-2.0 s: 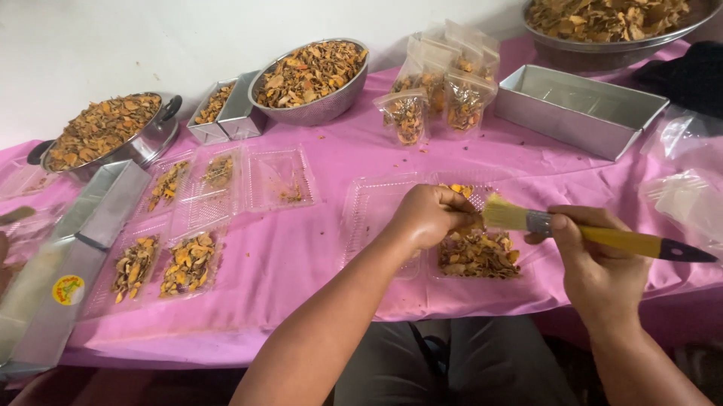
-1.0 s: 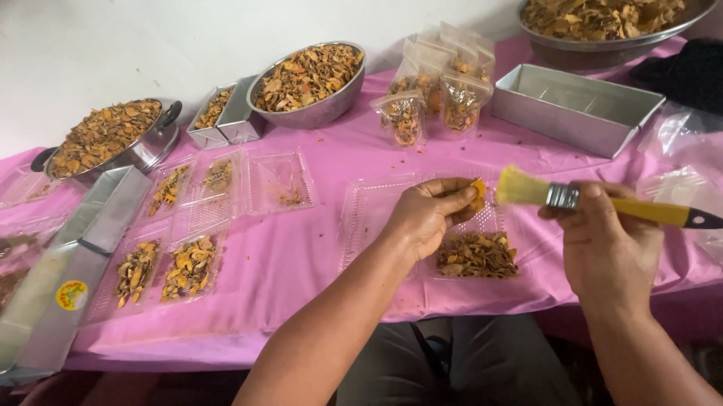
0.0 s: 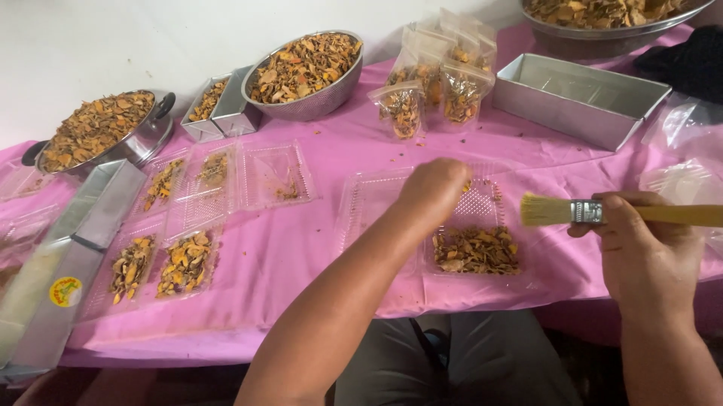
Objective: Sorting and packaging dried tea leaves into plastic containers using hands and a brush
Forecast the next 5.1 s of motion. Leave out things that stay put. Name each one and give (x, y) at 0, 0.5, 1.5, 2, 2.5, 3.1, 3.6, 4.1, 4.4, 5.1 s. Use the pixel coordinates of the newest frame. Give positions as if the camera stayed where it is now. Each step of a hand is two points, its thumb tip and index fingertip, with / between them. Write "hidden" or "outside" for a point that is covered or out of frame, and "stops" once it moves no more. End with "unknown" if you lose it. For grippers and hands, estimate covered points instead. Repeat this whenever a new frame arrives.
yellow-handled paintbrush: (635, 213) (641, 218) (602, 248) (606, 236) (602, 224) (618, 212) (629, 212) (637, 218) (635, 220) (625, 218)
dried orange slice: hidden hidden (487, 222) (478, 218) (482, 214) (476, 234) hidden hidden hidden hidden
left hand: (452, 190)/(459, 200) (457, 251)/(486, 262) (485, 234)/(488, 230) (472, 218)/(475, 212) (475, 216)/(478, 210) (475, 233)/(484, 224) (450, 181)/(456, 193) (441, 197)/(447, 211) (469, 250)/(472, 268) (481, 248)/(479, 251)
right hand: (609, 200)/(610, 208) (615, 202)/(615, 209) (563, 236)/(557, 225) (566, 222)/(559, 218) (569, 211)/(561, 209) (580, 202)/(572, 207) (587, 201)/(578, 208) (598, 206)/(590, 214) (598, 207)/(587, 213) (591, 205)/(581, 207)

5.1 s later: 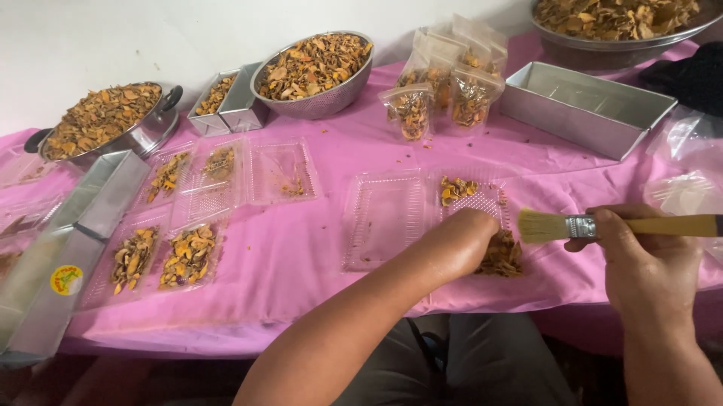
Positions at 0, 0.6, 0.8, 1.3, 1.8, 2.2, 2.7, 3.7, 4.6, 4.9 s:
yellow-handled paintbrush: (633, 226) (606, 249) (610, 236) (603, 227) (618, 231) (631, 234) (642, 235) (635, 236) (619, 247) (603, 260)
dried orange slice: hidden (485, 237) (483, 228) (475, 222) (476, 221) (458, 172) hidden hidden hidden hidden
left hand: (486, 251)/(484, 254) (483, 236)/(489, 229) (482, 229)/(484, 221) (468, 228)/(476, 217) (471, 227)/(474, 217) (453, 176)/(458, 172) (435, 188)/(448, 189) (452, 249)/(463, 251) (476, 228)/(477, 222) (469, 220)/(474, 213)
right hand: (599, 211)/(589, 213) (564, 236)/(557, 230) (567, 226)/(560, 217) (568, 215)/(557, 218) (573, 218)/(563, 215) (591, 218)/(586, 217) (603, 217)/(596, 216) (599, 218)/(592, 219) (572, 234)/(567, 224) (562, 246)/(556, 237)

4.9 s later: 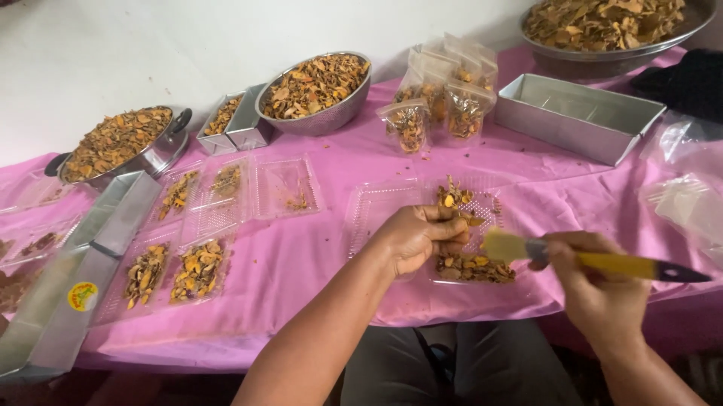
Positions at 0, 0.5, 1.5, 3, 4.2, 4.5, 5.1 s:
yellow-handled paintbrush: (592, 261) (576, 243) (627, 243) (618, 231) (626, 236) stops
left hand: (464, 227)/(469, 219) (470, 236)/(471, 227) (459, 208)/(460, 223) (489, 235)/(488, 233) (498, 249)/(493, 266) (485, 251)/(489, 261) (500, 265)/(497, 278)
right hand: (552, 248)/(546, 240) (544, 234)/(537, 223) (587, 227)/(582, 223) (570, 215)/(567, 211) (586, 219)/(583, 220) (590, 220)/(601, 193) (593, 220)/(590, 222)

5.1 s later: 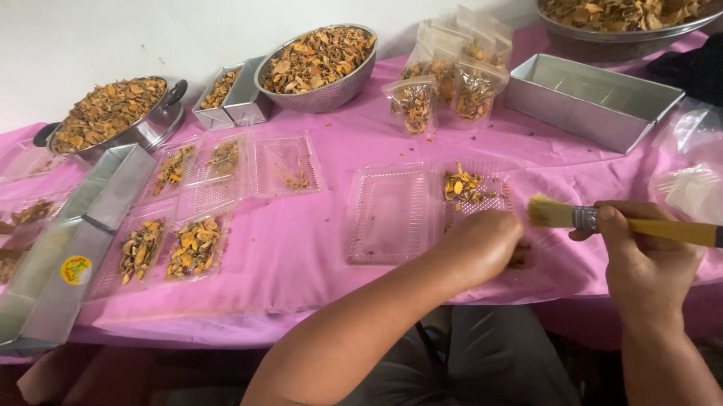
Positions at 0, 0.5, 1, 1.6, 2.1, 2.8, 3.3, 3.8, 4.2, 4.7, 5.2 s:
yellow-handled paintbrush: (642, 226) (597, 246) (604, 235) (619, 218) (615, 219) (618, 218) (636, 219) (596, 213) (578, 211) (577, 226) (625, 218)
dried orange slice: hidden (484, 220) (472, 202) hidden hidden hidden hidden hidden hidden hidden hidden
dried orange slice: hidden hidden hidden hidden hidden hidden hidden (477, 200) (470, 205) (469, 204) (459, 163)
left hand: (506, 249)/(502, 262) (485, 229)/(484, 221) (473, 203)/(472, 200) (439, 181)/(460, 169) (463, 239)/(463, 233) (461, 237)/(478, 253) (463, 212)/(494, 191) (476, 215)/(478, 193) (473, 221)/(480, 197) (467, 214)/(470, 188) (464, 173)/(461, 149)
right hand: (606, 206)/(602, 208) (558, 233)/(555, 228) (553, 224)/(549, 215) (585, 198)/(581, 198) (581, 197)/(578, 199) (585, 197)/(580, 197) (599, 197)/(611, 181) (556, 206)/(550, 200) (544, 204)/(538, 198) (539, 219)/(532, 214) (583, 200)/(580, 199)

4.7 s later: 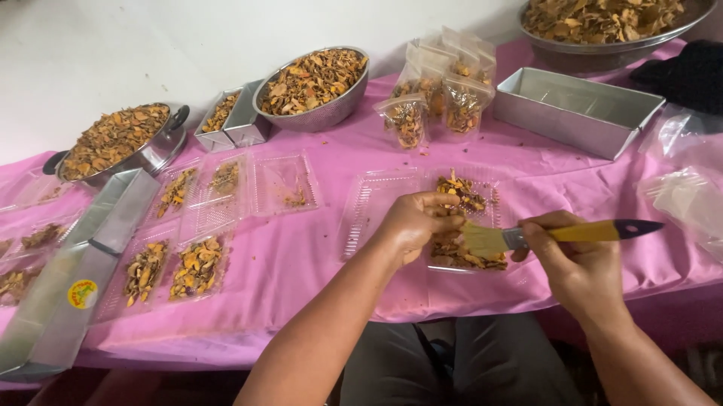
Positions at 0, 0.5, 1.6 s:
yellow-handled paintbrush: (563, 233) (610, 223) (607, 227)
dried orange slice: (461, 215) (448, 177) hidden
left hand: (459, 225)/(460, 200) (453, 186)/(449, 162) (469, 253)/(470, 253)
right hand: (525, 228)/(519, 223) (568, 208)/(565, 207) (573, 208)/(569, 209)

